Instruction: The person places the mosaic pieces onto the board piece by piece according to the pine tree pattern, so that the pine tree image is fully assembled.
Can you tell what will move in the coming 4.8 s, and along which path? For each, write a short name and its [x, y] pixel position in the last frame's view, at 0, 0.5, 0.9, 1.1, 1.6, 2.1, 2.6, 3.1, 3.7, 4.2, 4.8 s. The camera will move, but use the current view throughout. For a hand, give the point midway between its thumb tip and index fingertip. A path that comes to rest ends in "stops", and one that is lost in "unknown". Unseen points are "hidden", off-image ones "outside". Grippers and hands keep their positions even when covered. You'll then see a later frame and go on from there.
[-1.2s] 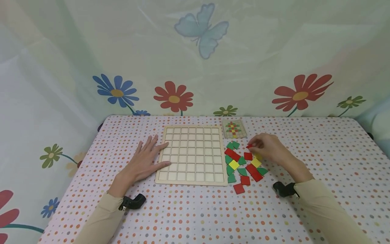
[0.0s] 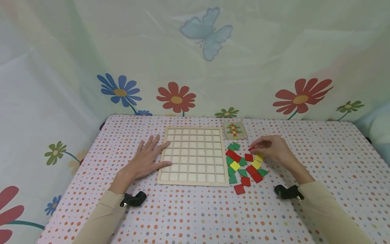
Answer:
red triangle tile: [251, 148] [229, 138] [206, 132] [196, 130] [193, 131] stops
right hand: [259, 149] [238, 138] [215, 132] [205, 130] [201, 130] [201, 131] [200, 131] [202, 133] [232, 165] [244, 183] [241, 183]

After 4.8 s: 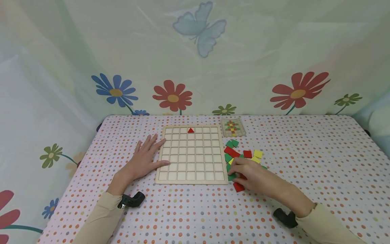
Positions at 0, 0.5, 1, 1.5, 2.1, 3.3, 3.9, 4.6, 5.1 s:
green quarter-circle tile: [232, 177] [232, 176] [233, 176] [219, 158] [190, 141] [184, 138] stops
right hand: [240, 180] [238, 180] [239, 181] [226, 160] [198, 140] [190, 137] [191, 138] [193, 142] [228, 170]

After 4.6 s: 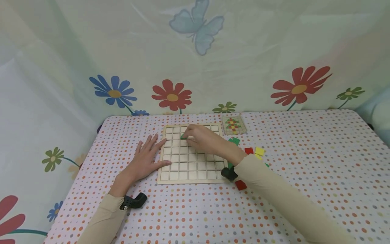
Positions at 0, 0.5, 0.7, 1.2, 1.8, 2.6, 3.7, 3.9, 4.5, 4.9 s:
red square tile: [240, 185] [240, 185] [240, 185] [241, 184] [238, 183] [239, 183] [198, 132] [195, 133] [192, 134] [191, 135]
right hand: [194, 141] [230, 169] [239, 184] [244, 191] [243, 188] [245, 186] [206, 131] [202, 131] [199, 132] [198, 133]

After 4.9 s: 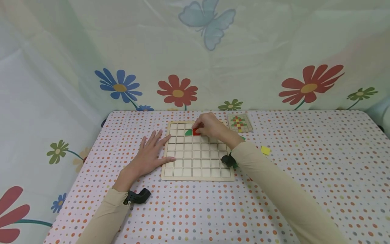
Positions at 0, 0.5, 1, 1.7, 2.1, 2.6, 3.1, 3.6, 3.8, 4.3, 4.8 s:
green quarter-circle tile: [236, 164] [236, 164] [236, 164] [236, 164] [236, 164] [236, 165] [237, 167] [239, 167] [241, 167] [233, 154] [214, 138]
right hand: [203, 130] [202, 131] [203, 131] [229, 152] [244, 169] [243, 169] [245, 170] [247, 170] [248, 172] [241, 157] [221, 138]

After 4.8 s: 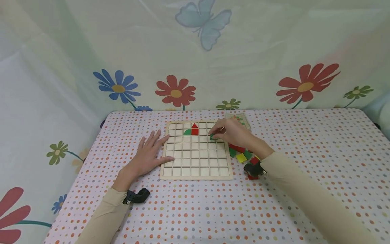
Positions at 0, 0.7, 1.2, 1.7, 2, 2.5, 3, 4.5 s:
green quarter-circle tile: [213, 137] [203, 131] stops
right hand: [220, 137] [209, 128] [209, 130] [208, 130] [209, 131] [215, 132] [243, 157] [277, 168]

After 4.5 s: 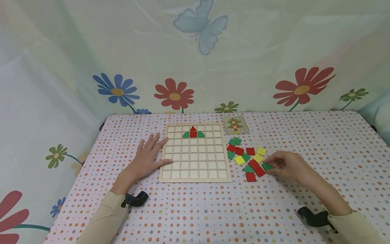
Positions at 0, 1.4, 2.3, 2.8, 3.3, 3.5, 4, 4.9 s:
green quarter-circle tile: [267, 167] [195, 138] [177, 141] stops
right hand: [275, 170] [204, 140] [184, 139] [184, 141] [185, 142] [189, 146] [242, 171] [255, 180]

